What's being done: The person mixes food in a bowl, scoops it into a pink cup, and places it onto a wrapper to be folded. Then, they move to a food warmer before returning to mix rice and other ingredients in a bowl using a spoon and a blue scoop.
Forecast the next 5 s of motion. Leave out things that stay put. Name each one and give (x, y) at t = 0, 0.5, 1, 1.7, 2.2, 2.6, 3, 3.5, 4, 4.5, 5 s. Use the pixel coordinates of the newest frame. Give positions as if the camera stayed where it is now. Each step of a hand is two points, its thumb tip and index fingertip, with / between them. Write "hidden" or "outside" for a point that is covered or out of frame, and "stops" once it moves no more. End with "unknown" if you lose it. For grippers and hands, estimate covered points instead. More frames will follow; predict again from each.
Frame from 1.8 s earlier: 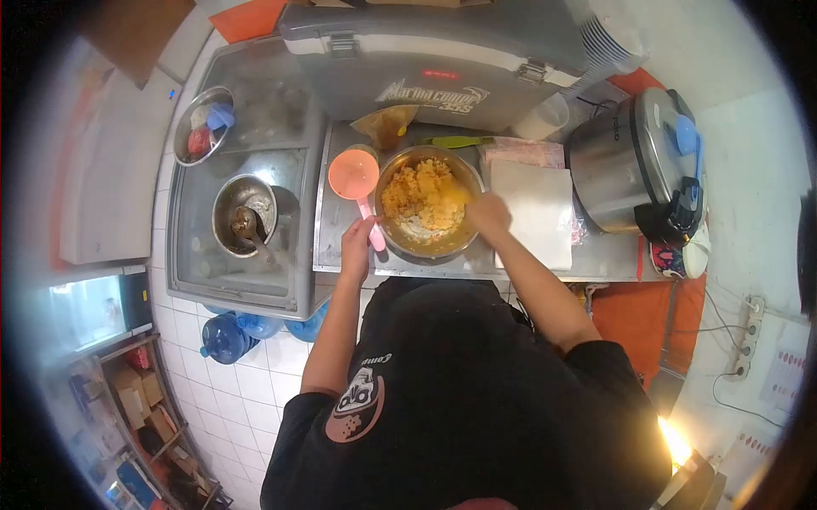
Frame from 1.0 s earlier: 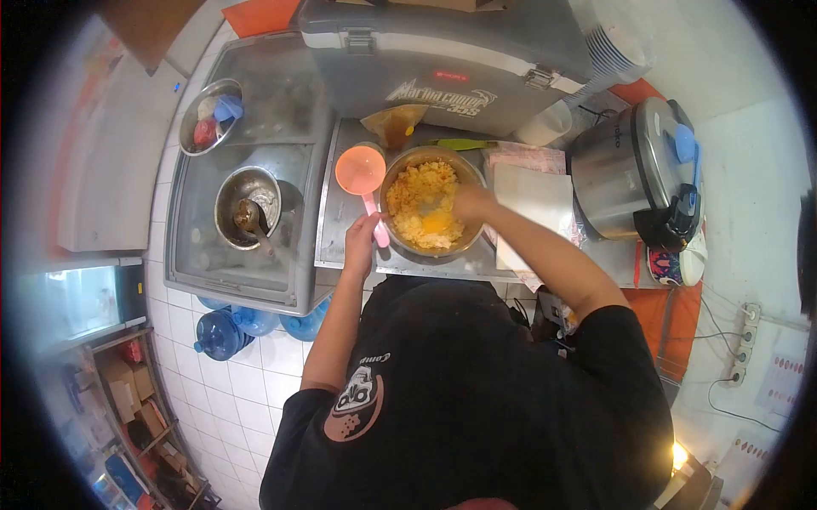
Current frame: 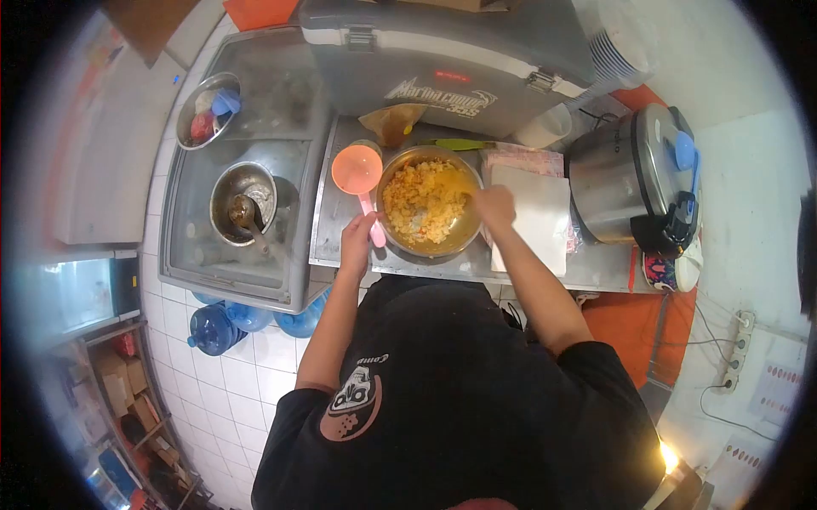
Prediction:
yellow spatula with clear handle: (453, 190) (438, 182) (452, 180) (433, 177) (463, 212) (436, 215) (452, 188) (432, 179) (443, 224) (437, 191) (448, 208)
right hand: (483, 193)/(483, 196) (457, 181)/(461, 176) (471, 176)/(472, 172) (441, 186)/(443, 183) (478, 200)/(479, 197) (457, 214)/(451, 220) (475, 194)/(480, 196) (438, 180)/(448, 178) (460, 221)/(466, 225) (449, 200)/(447, 201) (467, 194)/(469, 190)

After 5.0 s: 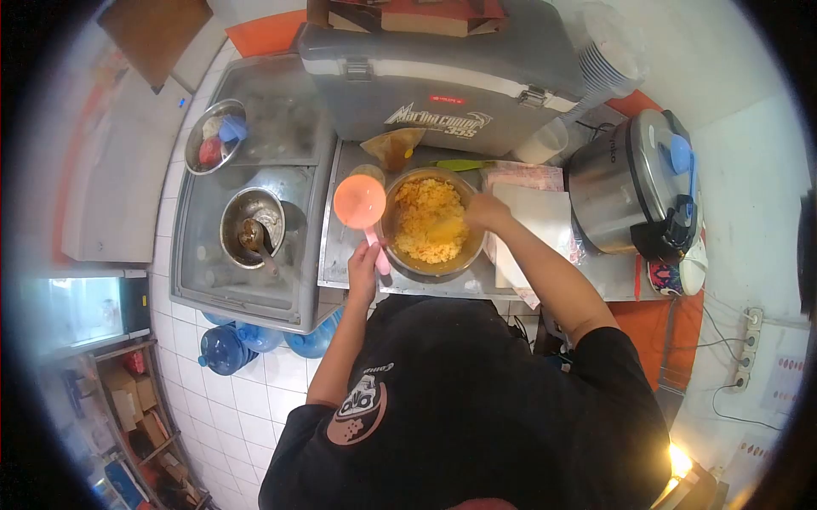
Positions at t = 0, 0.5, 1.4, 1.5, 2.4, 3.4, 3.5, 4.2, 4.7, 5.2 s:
pink plastic measuring scoop: (360, 205) (356, 210) (360, 204) (360, 202) (429, 211) (383, 207) (391, 208) (431, 212) (400, 194) (392, 199)
yellow spatula with clear handle: (451, 228) (445, 214) (418, 236) (419, 233) (446, 214) (442, 240) (447, 240) (444, 216) (460, 224) (432, 237)
portion of yellow rice: hidden hidden hidden hidden (431, 207) (384, 204) (393, 205) (435, 208) (402, 191) (393, 195)
left hand: (377, 240)/(385, 238) (377, 241)/(386, 238) (375, 236)/(383, 233) (375, 236)/(383, 233) (425, 247)/(426, 240) (386, 240)/(386, 228) (388, 237)/(387, 227) (415, 235)/(419, 237) (385, 224)/(388, 216) (379, 233)/(381, 220)
right hand: (468, 214)/(470, 210) (465, 206)/(466, 205) (432, 234)/(432, 242) (436, 233)/(436, 239) (470, 229)/(461, 212) (460, 238)/(459, 244) (466, 231)/(464, 239) (458, 240)/(454, 217) (477, 220)/(477, 217) (449, 237)/(449, 245)

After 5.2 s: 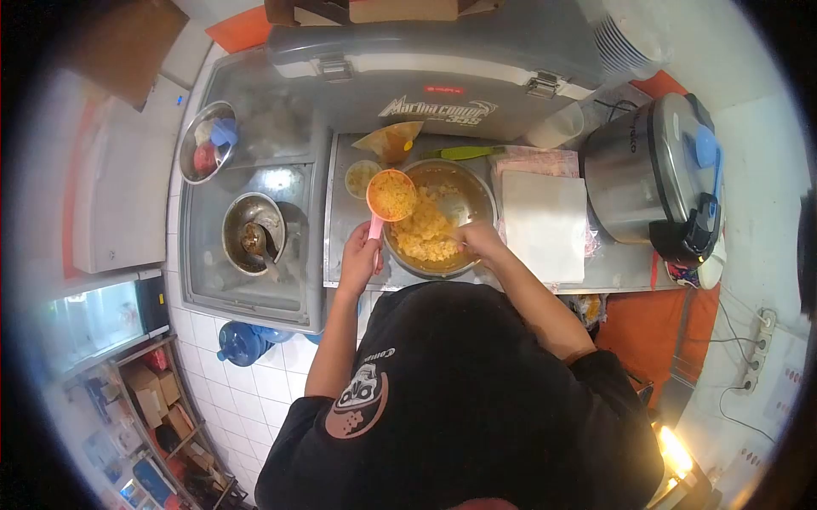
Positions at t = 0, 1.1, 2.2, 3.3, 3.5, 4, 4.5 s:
pink plastic measuring scoop: (391, 199) (444, 215) (430, 215) (423, 216) (407, 208) (512, 224) (539, 231)
yellow spatula with clear handle: (437, 235) (459, 220) (457, 216) (457, 219) (476, 214) (458, 223) (458, 223)
portion of yellow rice: (392, 195) (449, 216) (438, 218) (430, 217) (414, 209) (529, 224) hidden
left hand: (379, 238)/(381, 221) (418, 244)/(417, 252) (407, 253)/(411, 258) (405, 254)/(414, 241) (400, 252)/(406, 237) (508, 264)/(511, 250) (531, 263)/(545, 240)
right hand: (455, 234)/(455, 242) (477, 250)/(470, 230) (484, 221)/(481, 227) (488, 226)/(483, 231) (502, 222)/(498, 221) (577, 234)/(577, 229) (610, 260)/(607, 254)

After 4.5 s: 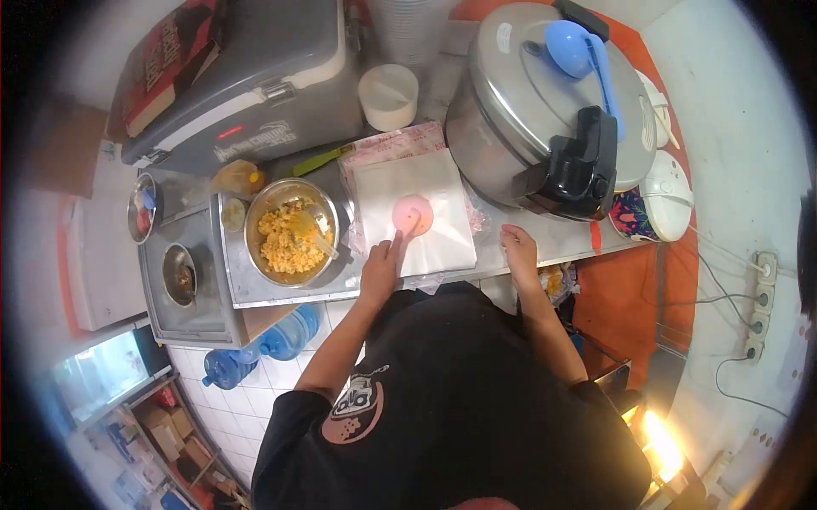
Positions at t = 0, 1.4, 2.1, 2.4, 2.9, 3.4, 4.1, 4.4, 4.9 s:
pink plastic measuring scoop: (411, 218) (281, 222) stops
white wrapping paper sheet: (414, 214) (409, 213) (410, 226) (410, 230) (402, 232) (409, 235) (411, 233) (412, 224) (405, 221)
left hand: (392, 256)/(398, 229) (373, 196)/(371, 175) (392, 188)/(391, 175) (389, 202)/(388, 199) (363, 221)/(369, 206) (386, 242)/(382, 247) (403, 236)/(402, 227) (398, 233)/(394, 231) (379, 220)/(379, 216)
right hand: (504, 232)/(502, 226) (439, 185)/(440, 173) (418, 174)/(409, 163) (427, 194)/(431, 187) (432, 244)/(409, 218) (436, 247)/(418, 228) (423, 241)/(419, 227) (429, 218)/(433, 214) (432, 207)/(430, 205)

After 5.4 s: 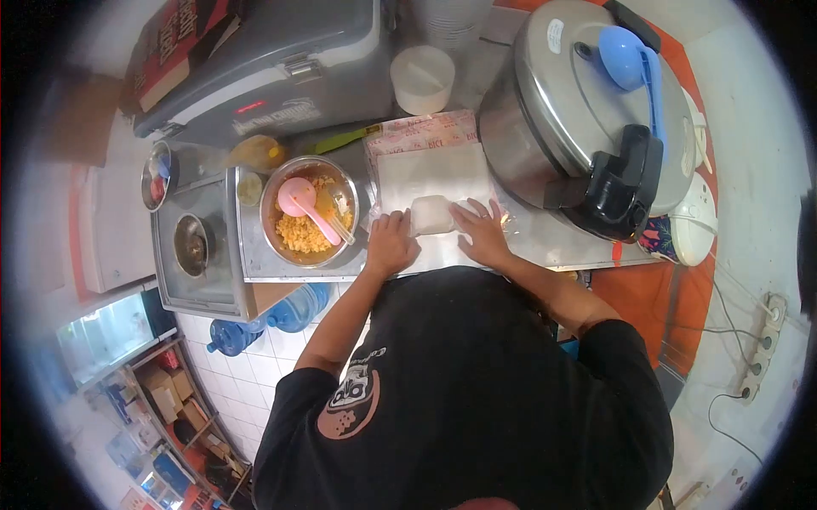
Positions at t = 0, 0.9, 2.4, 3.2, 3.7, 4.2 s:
pink plastic measuring scoop: (299, 199) (299, 199) (249, 208) stops
yellow spatula with clear handle: (333, 218) (333, 218) (333, 218) (343, 185) (307, 222) (329, 225)
white wrapping paper sheet: (431, 214) (420, 208) (539, 235) stops
left hand: (408, 229)/(410, 215) (412, 225)/(414, 212) (263, 238)/(263, 242) (266, 237)/(258, 234) (263, 231)/(253, 219) (267, 233)/(258, 224)
right hand: (466, 220)/(457, 208) (417, 203)/(447, 192) (361, 222)/(366, 210) (340, 195)/(350, 190) (315, 209)/(310, 209) (337, 213)/(341, 209)

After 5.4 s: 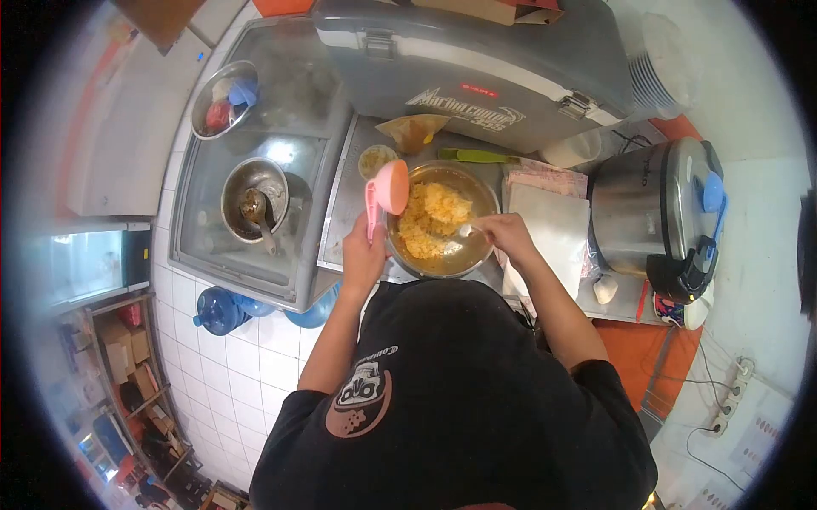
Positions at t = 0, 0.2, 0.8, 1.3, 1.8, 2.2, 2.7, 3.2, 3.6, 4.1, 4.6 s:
pink plastic measuring scoop: (388, 190) (430, 202) (393, 186) (385, 188) (386, 189) (386, 191) (394, 188) (439, 208) (412, 185) (383, 183) (378, 184)
yellow spatula with clear handle: (457, 219) (456, 208) (434, 201) (455, 192) (475, 240) (422, 227) (452, 220) (455, 217) (474, 189) (431, 236) (427, 242)
left hand: (380, 222)/(377, 211) (412, 226)/(419, 231) (386, 214)/(396, 211) (382, 215)/(391, 211) (382, 216)/(391, 212) (381, 218)/(390, 214) (379, 211)/(387, 211) (424, 226)/(427, 238) (399, 211)/(405, 216) (381, 208)/(389, 206) (377, 209)/(385, 207)
right hand: (478, 221)/(476, 230) (478, 221)/(471, 214) (451, 191)/(447, 189) (482, 209)/(475, 203) (490, 234)/(495, 231) (441, 234)/(440, 241) (474, 227)/(466, 225) (469, 244)/(460, 221) (490, 199)/(488, 199) (448, 238)/(446, 235) (444, 245)/(441, 244)

